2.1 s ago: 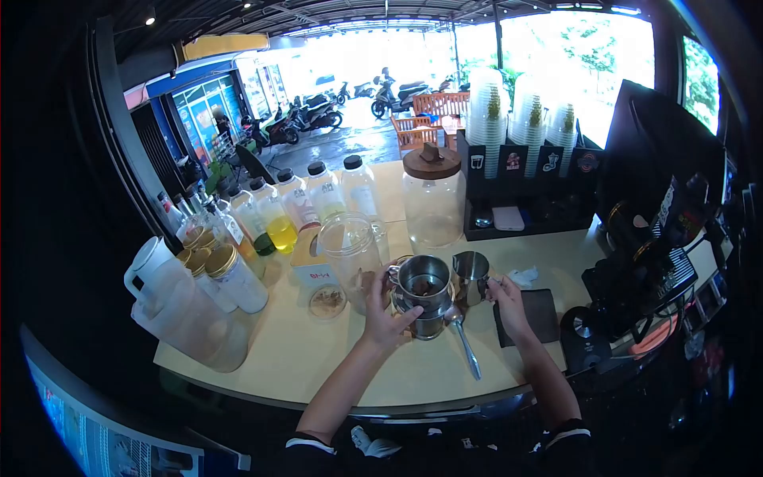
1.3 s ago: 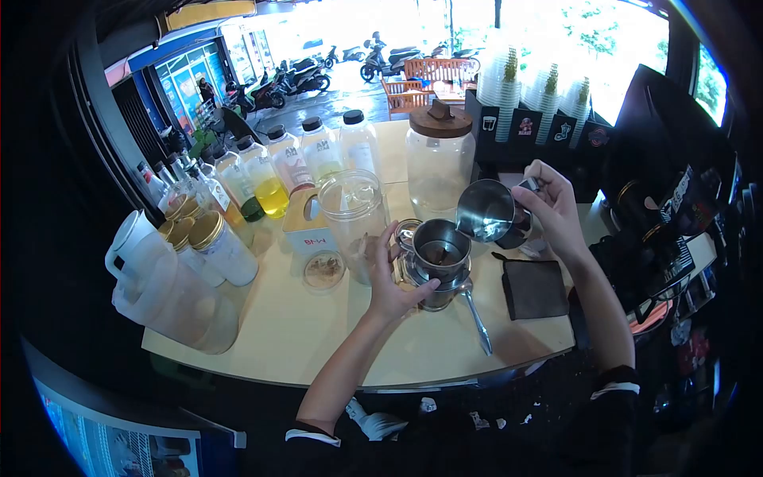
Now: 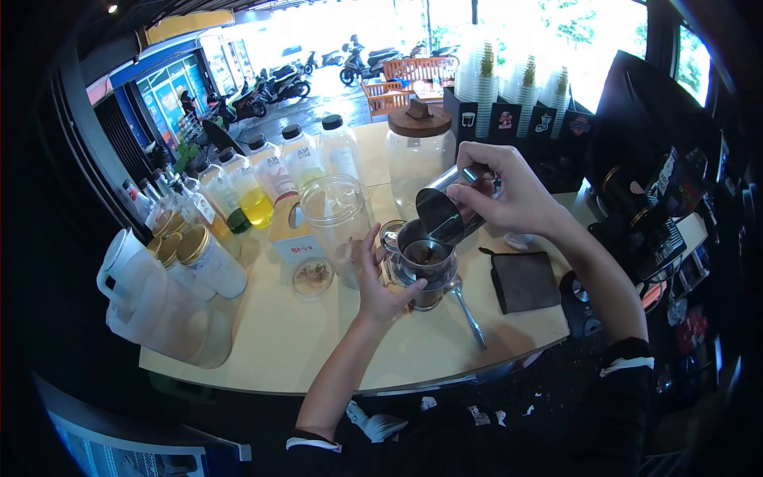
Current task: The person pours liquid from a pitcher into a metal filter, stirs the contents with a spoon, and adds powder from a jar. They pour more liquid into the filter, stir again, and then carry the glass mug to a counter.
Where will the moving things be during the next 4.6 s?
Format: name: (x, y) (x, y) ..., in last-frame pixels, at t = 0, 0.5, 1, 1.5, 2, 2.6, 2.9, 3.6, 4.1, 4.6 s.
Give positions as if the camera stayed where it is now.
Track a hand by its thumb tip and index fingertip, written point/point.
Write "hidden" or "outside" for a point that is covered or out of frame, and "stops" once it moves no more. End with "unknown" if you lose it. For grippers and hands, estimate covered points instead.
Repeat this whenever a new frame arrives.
small stainless steel pitcher: (453, 207) (451, 209) (453, 209) (452, 205) (441, 200) (457, 190) (442, 198) (441, 195) (473, 201) (459, 223)
right hand: (451, 186)/(476, 180) (448, 193)/(470, 179) (453, 192)/(479, 184) (451, 184)/(478, 177) (439, 183)/(459, 168) (456, 168)/(482, 163) (442, 175)/(471, 167) (436, 182)/(457, 169) (481, 173)/(493, 181) (478, 209)/(479, 214)

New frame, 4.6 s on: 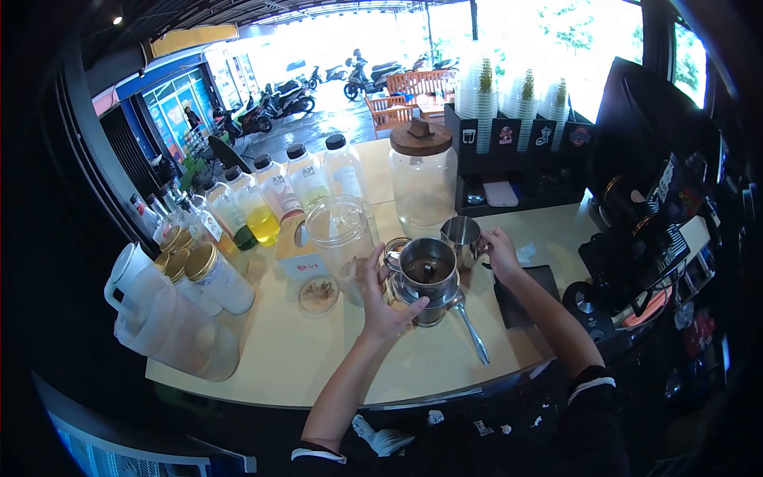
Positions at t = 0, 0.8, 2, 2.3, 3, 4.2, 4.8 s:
metal coffee drip filter: (427, 272) (426, 271) (427, 271) (427, 270) (426, 266) (432, 244) (428, 244)
metal spoon: (472, 329) (485, 324) (436, 273) (435, 262) (475, 260) (491, 249) (495, 231)
left hand: (428, 295)/(380, 240) (428, 295)/(380, 242) (430, 298)/(394, 243) (432, 299)/(395, 242) (446, 287)/(413, 241) (428, 274)/(427, 209) (422, 275)/(428, 211)
right hand: (480, 225)/(482, 230) (482, 324)/(478, 323) (452, 287)/(444, 267) (458, 281)/(448, 262) (466, 287)/(457, 270) (482, 280)/(468, 260) (489, 242)/(478, 242)

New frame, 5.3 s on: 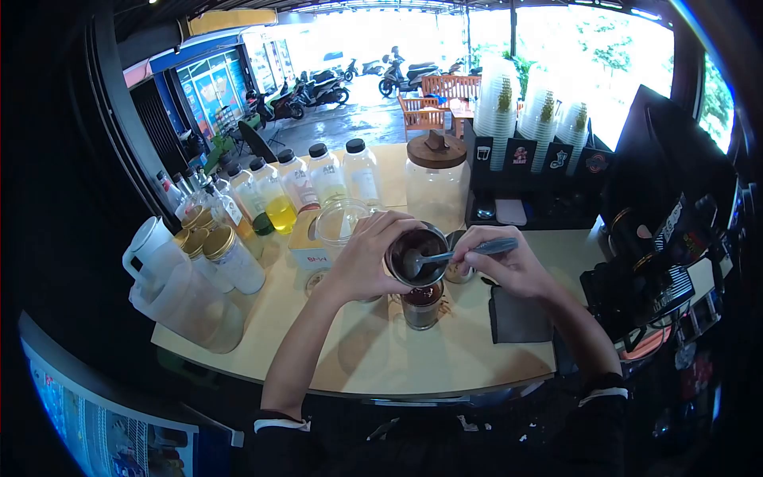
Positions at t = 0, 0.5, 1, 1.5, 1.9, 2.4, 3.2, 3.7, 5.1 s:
metal spoon: (455, 254) (449, 256) (456, 278) (458, 277) (457, 280) (449, 284) (447, 286) (454, 276) (463, 249)
left hand: (414, 284)/(421, 224) (418, 282)/(422, 224) (424, 280)/(421, 226) (428, 282)/(428, 227) (429, 278)/(425, 224) (427, 282)/(424, 225) (419, 282)/(417, 221) (417, 282)/(421, 222) unknown
right hand: (467, 255)/(458, 257) (463, 276)/(453, 258) (471, 301)/(453, 279) (466, 295)/(454, 271) (462, 300)/(454, 281) (460, 306)/(451, 282) (458, 304)/(444, 282) (460, 291)/(451, 272) (475, 235)/(459, 245)

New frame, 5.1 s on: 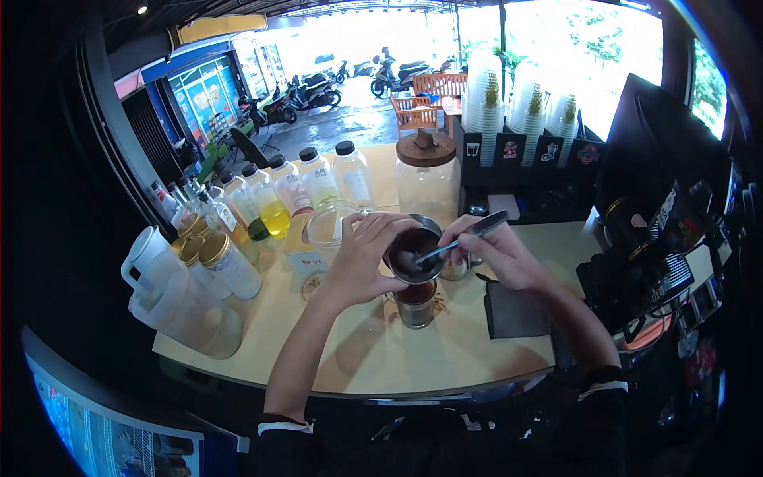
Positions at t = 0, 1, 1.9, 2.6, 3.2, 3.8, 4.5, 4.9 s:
metal spoon: (451, 246) (450, 242) (439, 238) (444, 235) (440, 234) (441, 240) (446, 232) (438, 233)
right hand: (462, 231)/(447, 242) (454, 232)/(445, 244) (439, 224)/(430, 240) (443, 230)/(439, 243) (438, 228)/(432, 242) (441, 234)/(437, 243) (446, 225)/(442, 239) (437, 234)/(435, 245)

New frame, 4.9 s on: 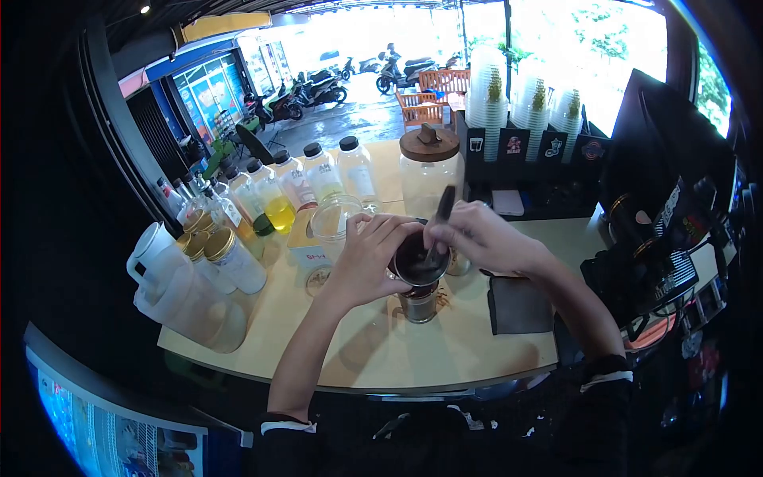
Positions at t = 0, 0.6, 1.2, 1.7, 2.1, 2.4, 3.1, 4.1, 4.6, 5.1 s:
metal coffee drip filter: (420, 255) (416, 254) (417, 256) (416, 261) (417, 263) (419, 265) (425, 260) (413, 263) (413, 269) (413, 270)
metal spoon: (439, 227) (450, 224) (456, 225) (452, 239) (448, 247) (449, 242) (450, 239) (446, 249) (441, 256) (405, 243)
left hand: (412, 282)/(418, 225) (407, 283)/(410, 221) (411, 289)/(415, 226) (407, 289)/(419, 233) (407, 293)/(421, 236) (412, 289)/(420, 236) (417, 286)/(427, 227) (411, 291)/(405, 229) (414, 296)/(410, 222) (405, 251)/(408, 241)
right hand: (438, 228)/(436, 239) (445, 221)/(440, 237) (449, 229)/(443, 244) (445, 235)/(441, 250) (445, 250)/(439, 260) (444, 245)/(440, 255) (448, 236)/(446, 250) (432, 252)/(431, 245) (429, 259)/(429, 253) (437, 241)/(437, 230)

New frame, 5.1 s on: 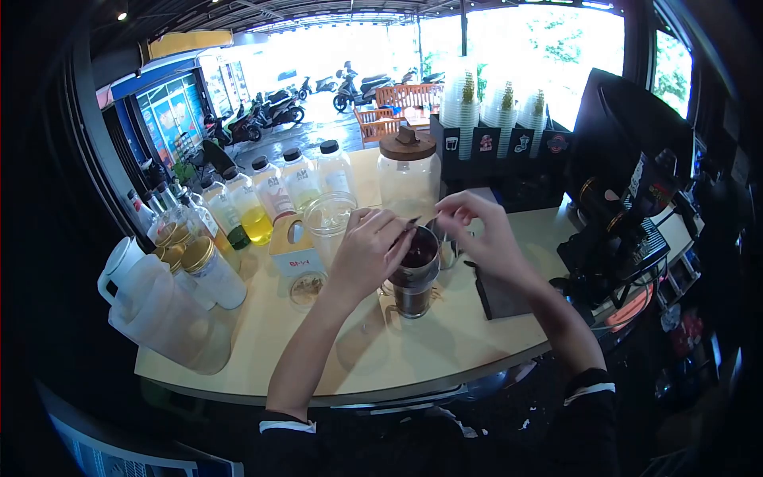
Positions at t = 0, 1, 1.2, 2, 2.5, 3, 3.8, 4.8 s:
small stainless steel pitcher: (445, 244) (469, 208) (469, 199) (430, 204) (420, 205) (415, 206) (411, 208) (437, 198)
metal spoon: (408, 227) (385, 210) (379, 215) (373, 219) (372, 220) (370, 218) (372, 223) (346, 245)
left hand: (408, 234)/(410, 225) (391, 212)/(386, 207) (386, 215)/(379, 207) (380, 221)/(371, 214) (379, 220)/(370, 214) (380, 219)/(370, 213) (378, 223)/(368, 216) (356, 240)/(345, 237)
right hand: (440, 221)/(438, 211) (489, 187)/(491, 196) (484, 174)/(495, 181) (435, 186)/(447, 176) (418, 190)/(434, 178) (412, 193)/(428, 178) (412, 197)/(420, 182) (441, 169)/(452, 171)

